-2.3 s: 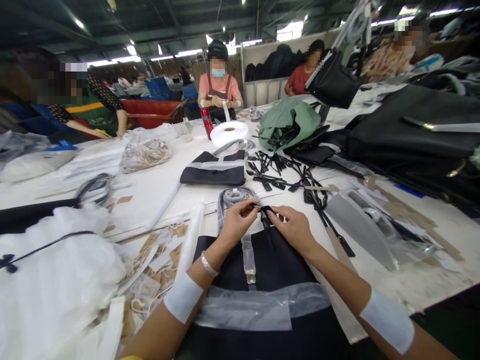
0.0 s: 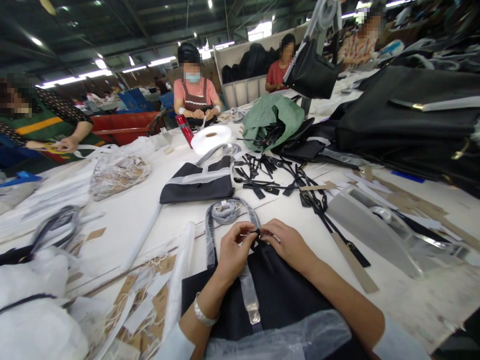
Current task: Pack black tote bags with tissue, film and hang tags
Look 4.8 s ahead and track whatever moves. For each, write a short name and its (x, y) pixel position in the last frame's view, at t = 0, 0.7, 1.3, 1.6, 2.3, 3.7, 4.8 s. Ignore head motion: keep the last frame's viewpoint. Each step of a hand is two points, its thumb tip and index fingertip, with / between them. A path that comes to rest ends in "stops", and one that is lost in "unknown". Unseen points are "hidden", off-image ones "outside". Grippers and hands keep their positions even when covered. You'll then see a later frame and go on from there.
left hand: (254, 232)/(252, 227) (254, 235)/(252, 227) (253, 239)/(256, 236) (255, 243)/(258, 237) (261, 243)/(263, 235) (247, 231)/(244, 229) unknown
right hand: (264, 236)/(257, 234) (262, 236)/(262, 231) (261, 241)/(259, 229) (261, 244)/(261, 232) (262, 235)/(268, 229) (264, 246)/(255, 226) outside

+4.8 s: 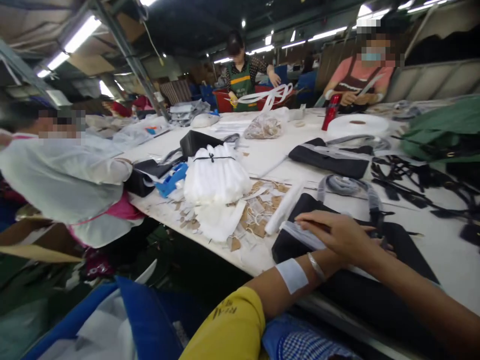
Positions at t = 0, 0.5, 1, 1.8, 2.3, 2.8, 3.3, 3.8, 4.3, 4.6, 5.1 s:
black leather hang tag with gold ring: hidden hidden hidden (390, 227) (393, 224) (401, 223) (385, 220) (388, 226) (385, 216) stops
small white tissue strip: hidden (239, 208) (263, 203) (377, 249) (371, 234) (348, 234) (369, 217) (361, 222) (339, 224) (343, 225) (352, 222)
right hand: (304, 224)/(299, 221) (240, 210)/(243, 210) (273, 191)/(270, 193) (388, 222)/(387, 235) (401, 219)/(402, 225) (407, 219)/(404, 221) (389, 220)/(389, 220) (388, 219)/(382, 221) (400, 220)/(394, 222) (398, 220)/(390, 221) (392, 219)/(382, 221)

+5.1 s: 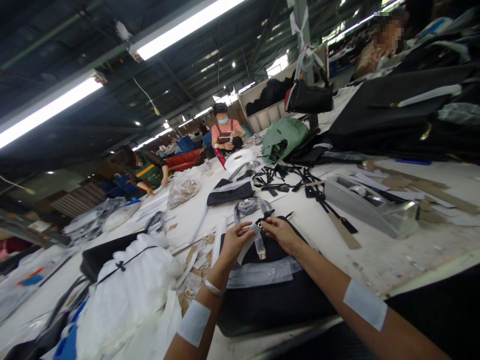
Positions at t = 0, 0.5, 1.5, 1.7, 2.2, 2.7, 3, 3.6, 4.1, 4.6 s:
black leather hang tag with gold ring: (260, 224) (262, 224) (269, 221) (272, 218) (271, 218) (270, 218) (271, 217) (269, 220) (268, 221) (267, 225)
small white tissue strip: (248, 241) (252, 237) (262, 231) (263, 230) (263, 228) (262, 227) (265, 219) (265, 223) (266, 222) (264, 229)
left hand: (256, 231)/(253, 223) (258, 228)/(254, 222) (269, 218)/(267, 219) (273, 215)/(270, 217) (271, 213)/(268, 216) (269, 215)/(269, 217) (270, 214)/(270, 214) (267, 218)/(267, 222) (268, 224)/(270, 223) (266, 220)/(268, 228)
right hand: (260, 223)/(262, 225) (263, 218)/(263, 223) (268, 216)/(272, 222) (270, 213)/(273, 222) (272, 215)/(272, 217) (272, 224)/(267, 215) (271, 217)/(271, 218) (269, 217)/(270, 220) (269, 215)/(271, 220) (265, 218)/(268, 221)

